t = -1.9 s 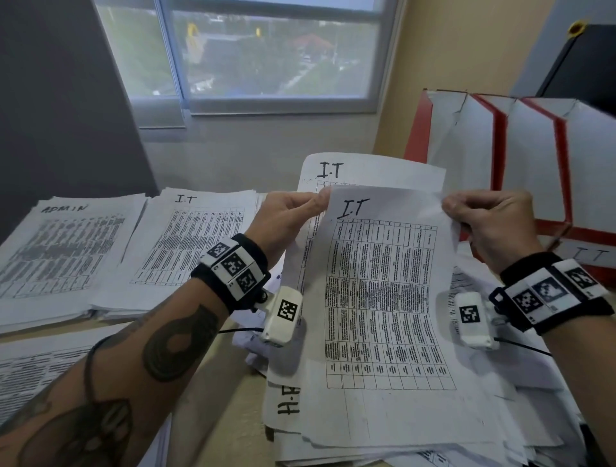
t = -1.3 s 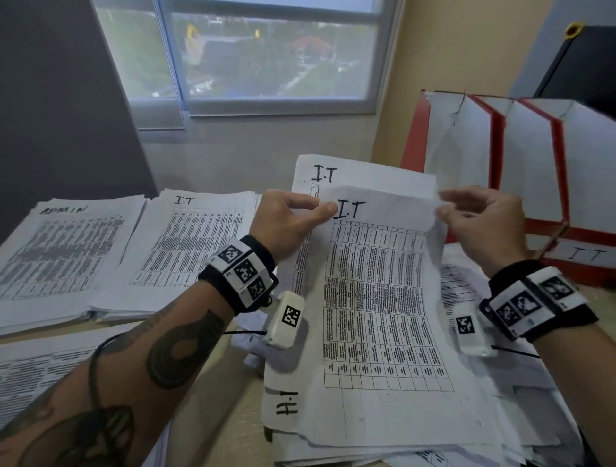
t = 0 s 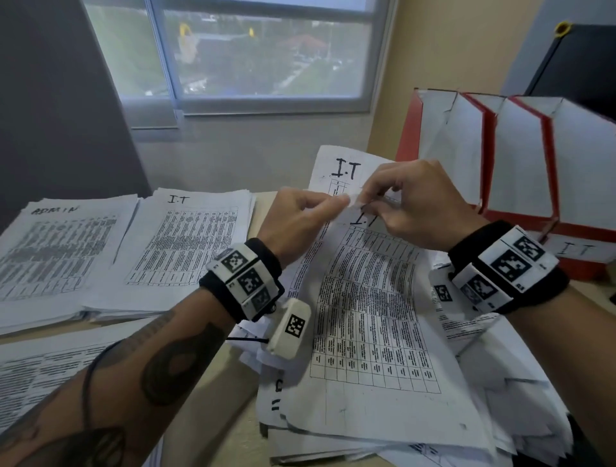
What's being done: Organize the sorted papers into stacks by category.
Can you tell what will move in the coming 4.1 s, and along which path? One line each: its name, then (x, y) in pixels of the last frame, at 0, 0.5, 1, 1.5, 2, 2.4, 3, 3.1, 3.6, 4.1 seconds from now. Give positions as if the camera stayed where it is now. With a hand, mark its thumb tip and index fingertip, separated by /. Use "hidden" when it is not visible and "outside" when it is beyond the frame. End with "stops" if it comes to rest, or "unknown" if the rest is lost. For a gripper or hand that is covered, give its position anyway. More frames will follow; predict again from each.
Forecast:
bunch of printed sheets marked I.T: (371, 303) (350, 294) (359, 297) (364, 213) (383, 178) (237, 151) (192, 239) (193, 241) (192, 211) hidden
single printed sheet marked IT: hidden hidden hidden (401, 315) (401, 315) (401, 315) (397, 309) (397, 308) (353, 178) (210, 194)
left hand: (346, 197)/(339, 223) (293, 179)/(294, 189) (336, 167)/(314, 219) (329, 155)/(301, 130) (348, 182)/(329, 168) (208, 154)/(193, 177) (165, 260)/(126, 225) (169, 247)/(134, 212) (313, 216)/(299, 204) (187, 191)/(164, 202)
right hand: (366, 209)/(362, 208) (441, 218)/(445, 213) (374, 183)/(376, 177) (430, 159)/(435, 151) (426, 164)/(431, 168) (379, 283)/(371, 249) (377, 286)/(382, 263) (381, 279)/(382, 258) (412, 144)/(415, 139) (371, 258)/(371, 244)

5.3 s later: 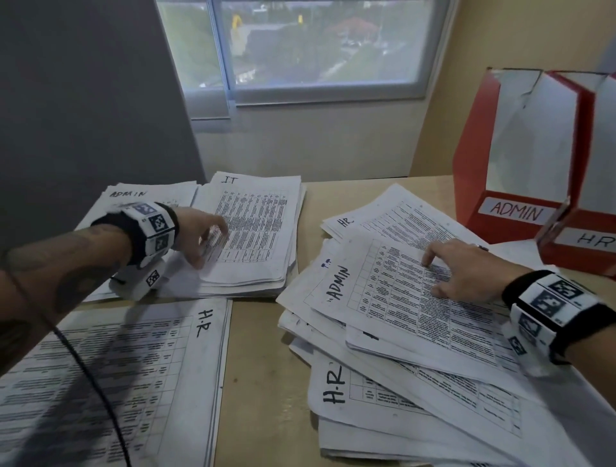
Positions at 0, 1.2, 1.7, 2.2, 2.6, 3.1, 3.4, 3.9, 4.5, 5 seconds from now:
bunch of printed sheets marked ADMIN: (428, 303) (428, 303) (433, 306) (437, 300) (447, 231) (463, 232) (458, 254) (484, 241) (500, 276) (514, 307)
left hand: (198, 271)/(222, 237) (197, 261)/(197, 231) (253, 273)/(274, 238) (364, 239)/(344, 215) (384, 215)/(372, 219) (384, 209)/(366, 203) (393, 221)/(383, 209) (393, 216)/(401, 216) (391, 320)/(364, 263) (381, 248)/(372, 245)
right hand: (426, 297)/(422, 268) (426, 295)/(422, 267) (427, 299)/(426, 258) (442, 252)/(452, 253) (500, 217)/(501, 210) (531, 204)/(525, 195) (516, 223)/(499, 212) (546, 213)/(510, 207) unknown

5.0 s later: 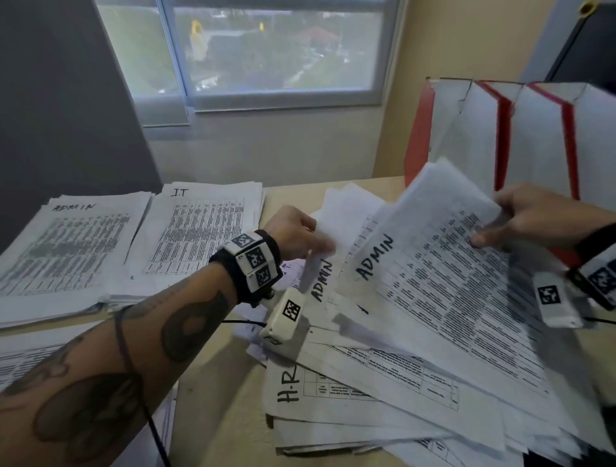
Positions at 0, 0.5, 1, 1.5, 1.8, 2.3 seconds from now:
bunch of printed sheets marked ADMIN: (452, 294) (438, 267) (422, 266) (434, 271) (414, 274) (444, 273)
left hand: (334, 248)/(326, 246) (337, 231)/(331, 234) (337, 232)/(330, 233) (343, 229)/(338, 226) (341, 240)/(337, 236) (331, 227)/(329, 232)
right hand: (471, 243)/(467, 237) (459, 222)/(453, 195) (433, 202)/(432, 188) (437, 228)/(423, 186) (406, 227)/(401, 194) (439, 234)/(456, 219)

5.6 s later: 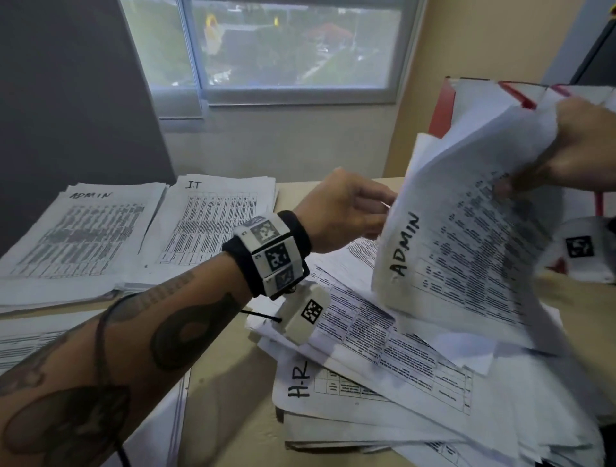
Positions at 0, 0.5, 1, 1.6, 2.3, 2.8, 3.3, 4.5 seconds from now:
bunch of printed sheets marked ADMIN: (476, 241) (437, 208) (399, 177) (410, 157) (391, 170) (79, 172) (79, 241) (82, 241)
bunch of printed sheets marked HR: (371, 265) (371, 265) (371, 265) (371, 265) (371, 265) (371, 265) (371, 265) (398, 246)
left hand: (388, 223)/(398, 212) (408, 175)/(402, 144) (362, 172)/(345, 163) (368, 160)/(355, 156) (345, 200)/(336, 213) (41, 193)/(24, 200) (46, 255)/(7, 261) (313, 228)/(310, 223)

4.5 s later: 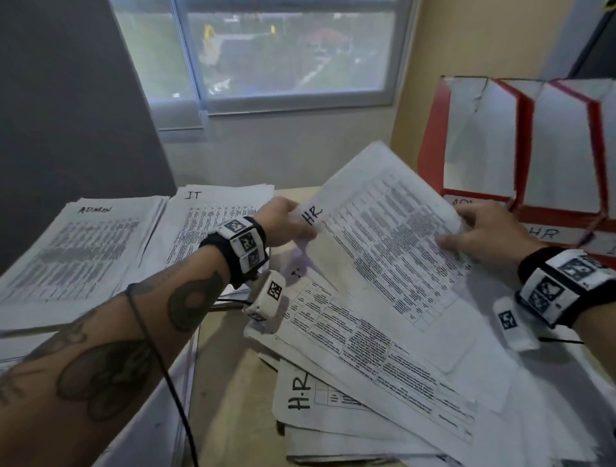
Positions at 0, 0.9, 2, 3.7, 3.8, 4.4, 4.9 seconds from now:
bunch of printed sheets marked HR: (399, 250) (420, 270) (431, 270) hidden (425, 170) (412, 213) (414, 178)
left hand: (313, 234)/(310, 229) (336, 210)/(321, 206) (327, 211)/(327, 203) unknown
right hand: (434, 243)/(432, 231) (492, 221)/(502, 214) (490, 220)/(483, 200) unknown

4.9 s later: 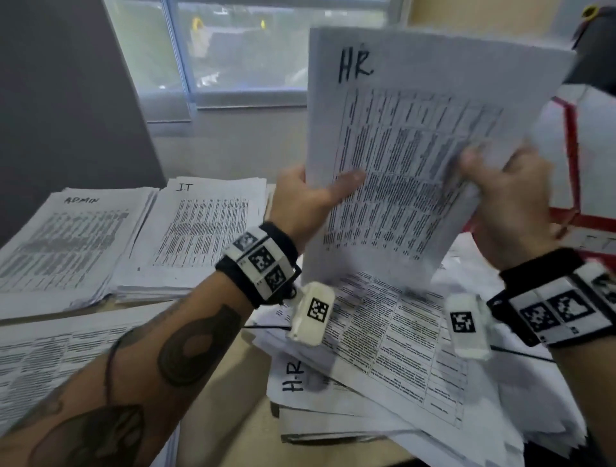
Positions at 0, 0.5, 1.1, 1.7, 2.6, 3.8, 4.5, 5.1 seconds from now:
bunch of printed sheets marked HR: (404, 168) (189, 151) (4, 428) (46, 363) stops
thicker bunch of printed sheets marked I.T: (390, 342) (390, 342) (390, 342) (375, 316) (423, 244) (409, 253) (403, 262) (409, 255)
left hand: (360, 179)/(349, 174) (135, 131)/(99, 142) (16, 381)/outside (77, 361)/(104, 287) (341, 219)/(328, 211) (316, 180)/(320, 204) (321, 210)/(309, 154) (319, 180)/(304, 133)
right hand: (458, 148)/(462, 137) (390, 326)/(390, 287) (399, 340)/(389, 274) (400, 298)/(398, 248) (460, 209)/(463, 198) (487, 205)/(466, 201) (475, 232)/(471, 216) (448, 211)/(447, 188)

